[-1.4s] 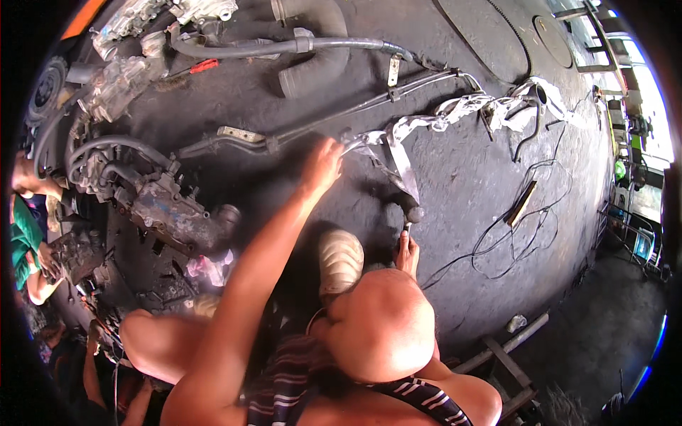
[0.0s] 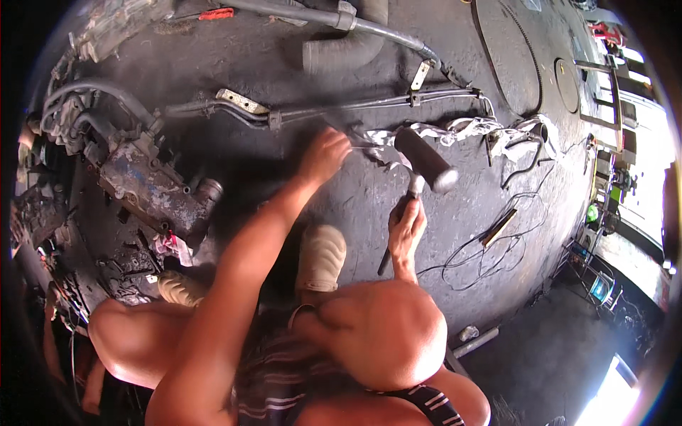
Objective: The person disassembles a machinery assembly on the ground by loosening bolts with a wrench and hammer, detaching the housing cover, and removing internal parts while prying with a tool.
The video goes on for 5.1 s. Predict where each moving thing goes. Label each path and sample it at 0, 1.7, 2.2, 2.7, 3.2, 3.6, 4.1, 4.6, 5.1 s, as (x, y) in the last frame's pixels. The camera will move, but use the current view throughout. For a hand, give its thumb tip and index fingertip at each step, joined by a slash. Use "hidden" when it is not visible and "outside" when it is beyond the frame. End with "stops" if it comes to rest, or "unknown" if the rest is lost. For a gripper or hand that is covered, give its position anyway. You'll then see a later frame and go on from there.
sledgehammer with dark metal handle: (413, 190) (409, 181) (408, 196) (422, 189) (428, 213) (404, 179) (354, 174) (364, 174) (365, 188)
small silver combination wrench: (360, 146) (366, 140) (365, 141) (350, 134) (343, 96) (259, 35) hidden hidden (44, 155)
left hand: (351, 147)/(350, 143) (353, 149)/(351, 147) (356, 147)/(353, 143) (355, 133)/(348, 130) (339, 110)/(336, 115) (240, 52)/(241, 55) unknown
right hand: (310, 325)/(335, 322) (327, 311)/(349, 315) (328, 313)/(356, 318) (413, 205)/(407, 219) (428, 217)/(439, 214) (412, 188)/(418, 180) (362, 189)/(374, 166) (368, 188)/(382, 169) (361, 193)/(365, 167)

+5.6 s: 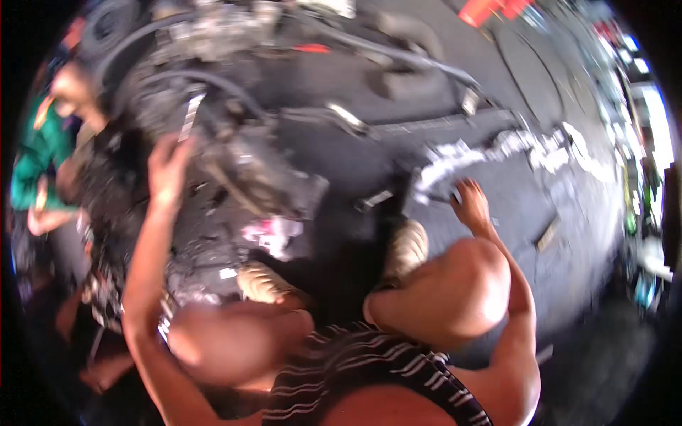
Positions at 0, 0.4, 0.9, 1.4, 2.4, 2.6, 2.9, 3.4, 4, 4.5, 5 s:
sledgehammer with dark metal handle: (435, 198) (430, 208) (430, 208) (420, 211) (428, 154) (386, 53) hidden hidden hidden hidden hidden
small silver combination wrench: (191, 117) (250, 169) (247, 154) (245, 163) (195, 238) (201, 268) (165, 299) (157, 288) (321, 158) (354, 173) (287, 160)
long white cloth strap: (509, 146) (493, 150) (510, 152) (497, 158) stops
left hand: (178, 151)/(177, 152) (233, 173)/(227, 166) (238, 156)/(233, 151) (232, 166)/(226, 154) (191, 249)/(184, 248) (199, 280)/(191, 279) (171, 321)/(166, 324) (157, 299)/(152, 300) (301, 169)/(294, 159) (276, 203)/(271, 193) (229, 191)/(210, 181)
right hand: (429, 196)/(438, 182) (409, 211)/(408, 199) (524, 234)/(525, 230) (416, 216)/(421, 195) (423, 151)/(430, 149) (374, 51)/(396, 55) unknown

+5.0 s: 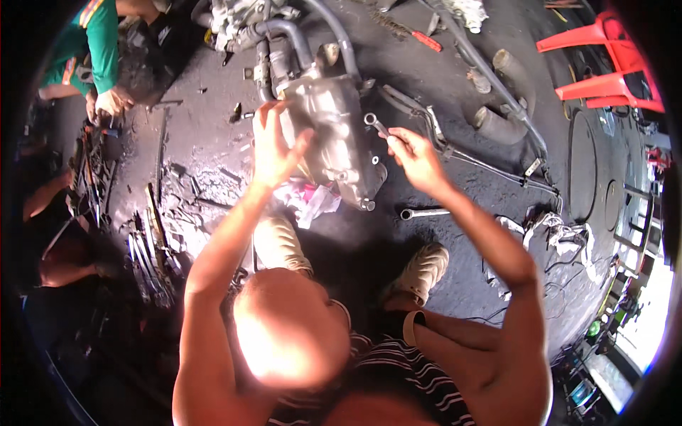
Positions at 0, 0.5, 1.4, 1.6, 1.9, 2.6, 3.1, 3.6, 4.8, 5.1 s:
small silver combination wrench: (382, 130) (309, 172) (307, 165) (343, 167) (420, 120) (372, 134) (372, 116) hidden (388, 160) (388, 160)
left hand: (304, 128)/(288, 106) (289, 145)/(291, 144) (302, 138)/(301, 128) (320, 144)/(324, 131) (319, 138)/(324, 128) (320, 137)/(322, 130) (320, 136)/(323, 128) (317, 136)/(324, 127) (320, 137)/(325, 127) (323, 132)/(322, 125)
right hand: (387, 141)/(382, 134) (313, 163)/(307, 162) (319, 157)/(315, 163) (335, 166)/(328, 172) (405, 127)/(399, 122) (373, 134)/(371, 126) (373, 119)/(368, 116) (389, 126)/(378, 113) (364, 120)/(365, 111) (363, 111)/(368, 110)

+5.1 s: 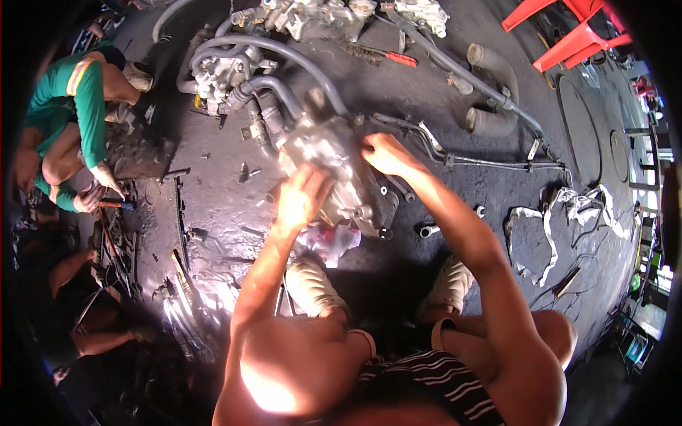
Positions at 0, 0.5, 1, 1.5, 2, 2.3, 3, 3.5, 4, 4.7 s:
small steel bolt: hidden (366, 156) (366, 153) (367, 152) (368, 149) (374, 147) (381, 144) stops
left hand: (330, 179)/(327, 173) (334, 185)/(334, 173) (334, 182)/(334, 170) (337, 183)/(335, 173) (333, 184)/(336, 170) stops
right hand: (362, 149)/(366, 146) (369, 152)/(373, 146) (369, 151)/(373, 147) (372, 153)/(373, 148) (373, 149)/(371, 145) (376, 150)/(374, 149) (382, 149)/(383, 146) stops

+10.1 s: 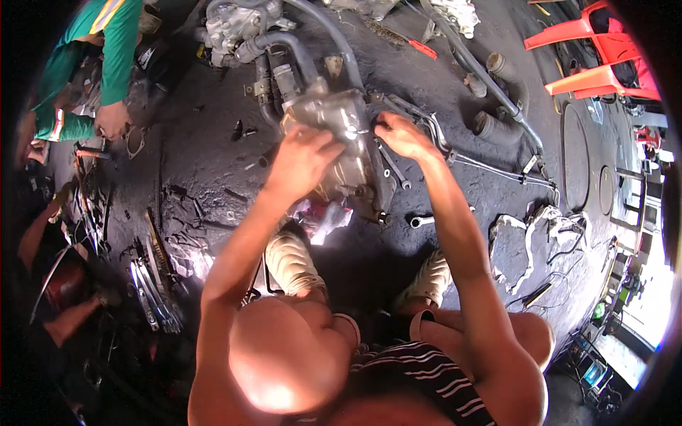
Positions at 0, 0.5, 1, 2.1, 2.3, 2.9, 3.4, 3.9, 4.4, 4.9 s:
small steel bolt: (369, 131) (371, 129) (376, 127) (369, 128) (370, 129) (377, 128) (372, 124) (388, 121) hidden hidden
right hand: (372, 124)/(377, 121) (371, 132)/(374, 125) (373, 133)/(374, 123) (368, 132)/(369, 128) (371, 126)/(372, 121) (372, 131)/(374, 128) (369, 129)/(372, 121) (389, 121)/(388, 121) (404, 122)/(406, 114) (374, 87)/(379, 75)

